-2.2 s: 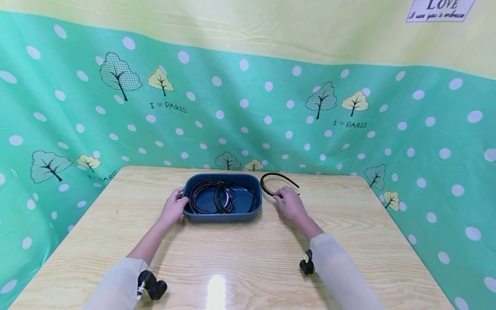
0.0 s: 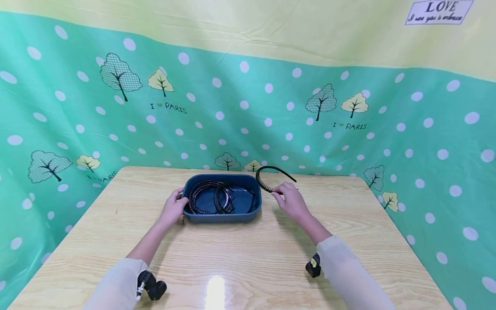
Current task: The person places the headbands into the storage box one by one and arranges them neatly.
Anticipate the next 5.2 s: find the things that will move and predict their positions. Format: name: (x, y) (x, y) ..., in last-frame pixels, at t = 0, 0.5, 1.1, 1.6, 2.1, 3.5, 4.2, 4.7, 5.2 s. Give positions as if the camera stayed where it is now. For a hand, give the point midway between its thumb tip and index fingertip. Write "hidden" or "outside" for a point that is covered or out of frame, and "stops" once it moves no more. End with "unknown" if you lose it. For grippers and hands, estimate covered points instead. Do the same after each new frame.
black toothed headband: (266, 172) (261, 171) (254, 171) (247, 172) (240, 173) (226, 176) (223, 181) (223, 185) (223, 186)
right hand: (270, 194) (266, 193) (259, 195) (252, 196) (245, 198) (231, 203) (230, 207) stops

